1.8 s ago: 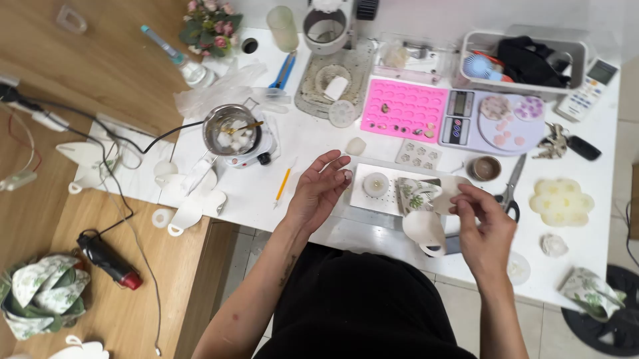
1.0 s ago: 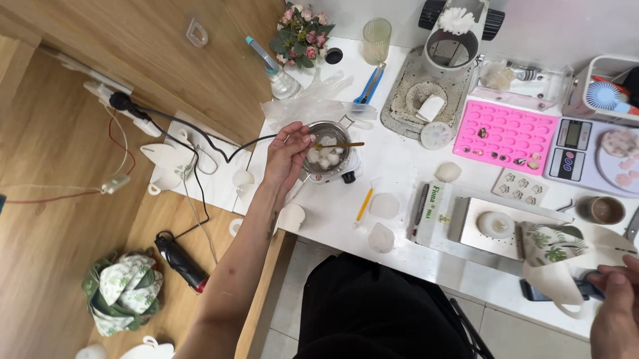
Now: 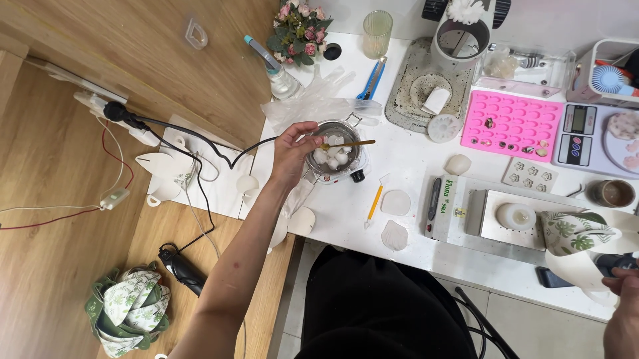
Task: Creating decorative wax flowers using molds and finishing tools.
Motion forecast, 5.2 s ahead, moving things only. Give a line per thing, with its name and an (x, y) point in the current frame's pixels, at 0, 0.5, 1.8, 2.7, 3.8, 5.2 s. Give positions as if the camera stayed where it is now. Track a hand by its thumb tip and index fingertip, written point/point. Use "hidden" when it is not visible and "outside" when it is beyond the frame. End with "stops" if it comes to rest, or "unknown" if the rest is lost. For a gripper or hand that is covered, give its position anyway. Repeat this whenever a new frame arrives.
left hand: (319, 141)/(316, 125) (324, 145)/(315, 134) (309, 149)/(311, 134) (298, 125)/(313, 122) (301, 154)/(313, 123) (325, 160)/(335, 130)
right hand: (635, 285)/(618, 282) (604, 269)/(602, 259) (601, 274)/(601, 265) (592, 280)/(593, 271) (585, 281)/(587, 271) (583, 287)/(586, 278)

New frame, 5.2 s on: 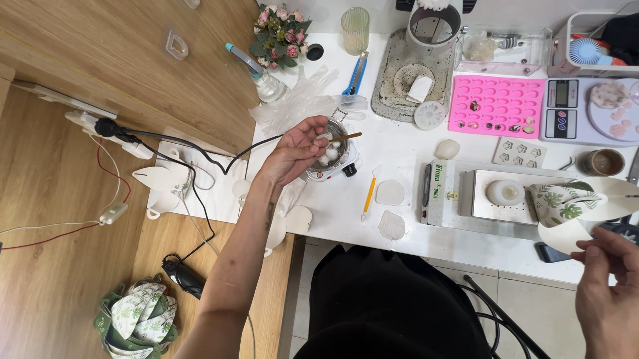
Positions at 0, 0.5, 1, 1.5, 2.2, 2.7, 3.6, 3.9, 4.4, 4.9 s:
leaf-patterned paper gift box: (566, 206) (566, 206) (566, 206) (566, 206) (566, 206) (566, 206) (617, 203) (610, 206) (600, 199) (604, 198)
left hand: (318, 151)/(325, 120) (322, 158)/(332, 123) (316, 140)/(320, 115) (315, 142)/(319, 115) (297, 158)/(308, 138) (480, 199)/(484, 186) (590, 204)/(590, 201) (591, 207)/(595, 203) (592, 206)/(599, 200) (592, 203)/(593, 198)
right hand: (594, 251)/(596, 242) (593, 258)/(596, 246) (593, 263)/(597, 252) (597, 263)/(603, 251) outside (619, 237)/(620, 225) (591, 210)/(597, 189) (593, 203)/(588, 188) (583, 198)/(573, 193) (580, 198)/(587, 186)

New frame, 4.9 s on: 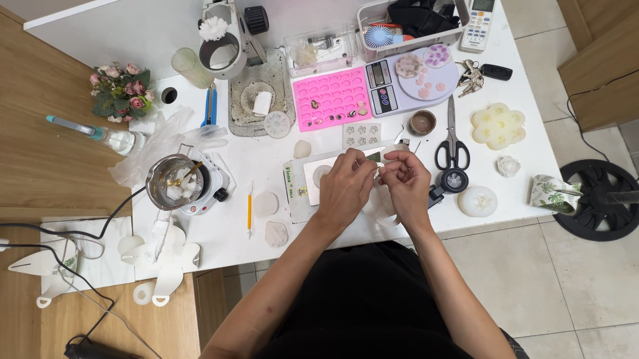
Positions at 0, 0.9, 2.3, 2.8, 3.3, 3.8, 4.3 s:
right hand: (382, 169)/(385, 158) (414, 216)/(402, 196) (374, 169)/(377, 156) (385, 162)/(382, 165) (389, 170)/(398, 165) (401, 163)/(391, 152) (379, 174)/(383, 162)

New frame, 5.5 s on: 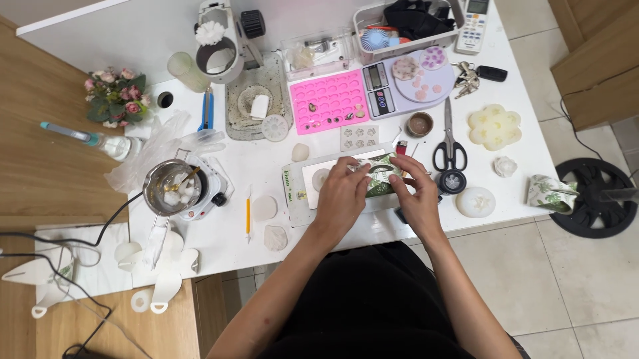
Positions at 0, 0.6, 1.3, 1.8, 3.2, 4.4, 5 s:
leaf-patterned paper gift box: (380, 176) (412, 163) outside outside stops
small round translucent mold: (321, 179) (321, 179) (321, 179) (321, 179) (407, 88) hidden hidden
gold metal spoon: (184, 179) (184, 179) (184, 179) (184, 179) (184, 179) (308, 91) (294, 111)
small steel melting pot: (172, 187) (172, 187) (172, 187) (172, 187) (172, 187) (172, 187) (290, 122)
left hand: (370, 181)/(371, 167) (394, 186)/(382, 143) (401, 198)/(402, 165) (343, 189)/(332, 166) (306, 205)/(294, 189) (296, 193)/(280, 180) (299, 174)/(285, 161)
right hand: (390, 177)/(391, 160) (396, 174)/(407, 148) (600, 171)/(617, 160) outside (407, 101)/(405, 71) (346, 94)/(341, 82) (343, 103)/(346, 101)

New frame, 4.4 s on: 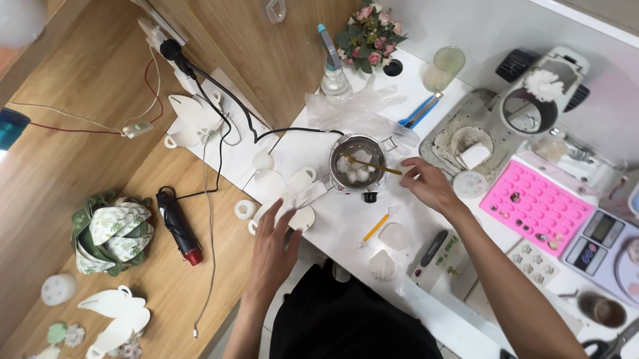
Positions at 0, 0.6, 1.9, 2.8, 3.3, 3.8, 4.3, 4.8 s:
gold metal spoon: (377, 167) (369, 174) (358, 183) (364, 191) stops
small steel melting pot: (357, 162) (352, 173) (351, 171) (345, 174) stops
left hand: (299, 232)/(295, 212) (312, 212)/(308, 192) (311, 211)/(307, 192) (316, 215)/(306, 187) (359, 223)/(363, 206) (425, 236)/(428, 218) (420, 234)/(422, 209) (434, 250)/(396, 194)
right hand: (400, 178)/(403, 165) (393, 185)/(397, 186) (376, 192)/(379, 193) (428, 233)/(428, 233) outside outside outside outside

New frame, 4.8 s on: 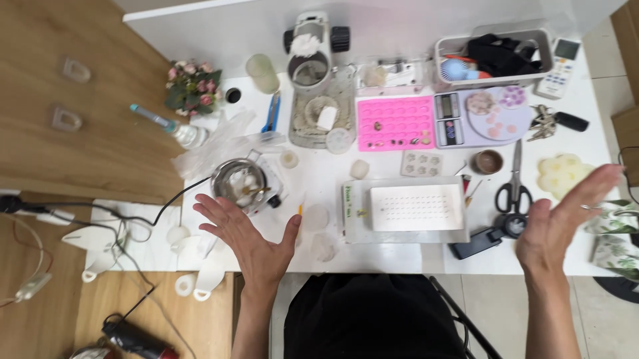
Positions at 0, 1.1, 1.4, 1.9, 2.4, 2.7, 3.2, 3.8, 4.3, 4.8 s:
white flower-shaped mold: (540, 249) (540, 249) (540, 249) (566, 204) (584, 186) (607, 181) (416, 208) (410, 192) stops
left hand: (300, 216)/(218, 195) (308, 214)/(262, 187) (375, 229)/(370, 227) (422, 220)/(410, 227) (413, 227)/(405, 238) (360, 231)/(356, 238) (283, 208)/(283, 214) (291, 213)/(292, 211) (282, 203)/(284, 204) (277, 201)/(286, 202)
right hand: (539, 196)/(610, 169) (465, 258)/(536, 255) (523, 258)/(546, 270) (536, 205)/(561, 217) (564, 190)/(590, 194) (581, 183)/(612, 186) (411, 219)/(424, 198) (452, 179)/(461, 154) (449, 152)/(449, 140) (466, 156)/(469, 145)

